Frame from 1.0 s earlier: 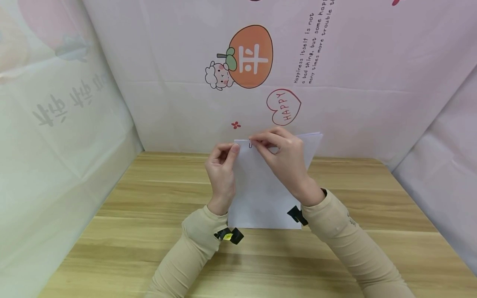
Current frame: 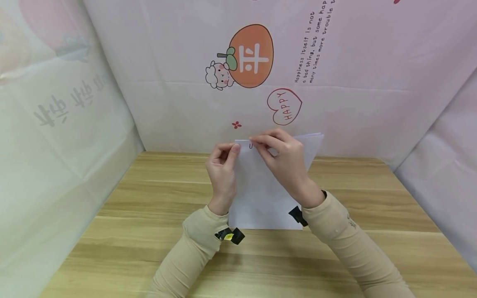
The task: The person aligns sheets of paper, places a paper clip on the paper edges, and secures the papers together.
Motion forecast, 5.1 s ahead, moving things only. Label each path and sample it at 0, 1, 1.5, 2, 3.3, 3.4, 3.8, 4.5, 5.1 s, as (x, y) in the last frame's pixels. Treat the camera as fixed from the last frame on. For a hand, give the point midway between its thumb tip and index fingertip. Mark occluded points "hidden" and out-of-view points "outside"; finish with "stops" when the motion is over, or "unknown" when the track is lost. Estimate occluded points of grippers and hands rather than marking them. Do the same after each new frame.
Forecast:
right hand: (257, 142) (259, 142) (267, 138) (283, 138) (320, 136) (320, 136) (320, 142) (308, 158) (301, 170)

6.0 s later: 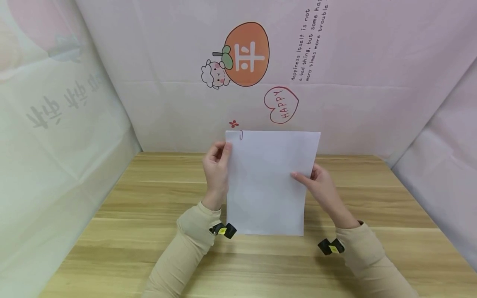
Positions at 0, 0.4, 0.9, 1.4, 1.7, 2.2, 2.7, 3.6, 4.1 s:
small red paper clip: (241, 135) (243, 132) (245, 130) (247, 129) (248, 129) (250, 128) (250, 127) (250, 134) (249, 140)
left hand: (236, 144) (240, 152) (245, 162) (246, 168) (246, 169) (247, 166) (246, 163) (247, 165) (246, 168)

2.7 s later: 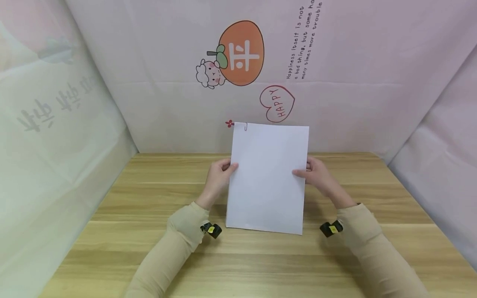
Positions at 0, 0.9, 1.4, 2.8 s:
stack of white paper sheets: (268, 177) (267, 180) (266, 184) (262, 190)
small red paper clip: (246, 127) (246, 134) (245, 139) (241, 152)
left hand: (242, 163) (244, 165) (243, 168) (239, 175)
right hand: (299, 165) (296, 164) (294, 166) (288, 172)

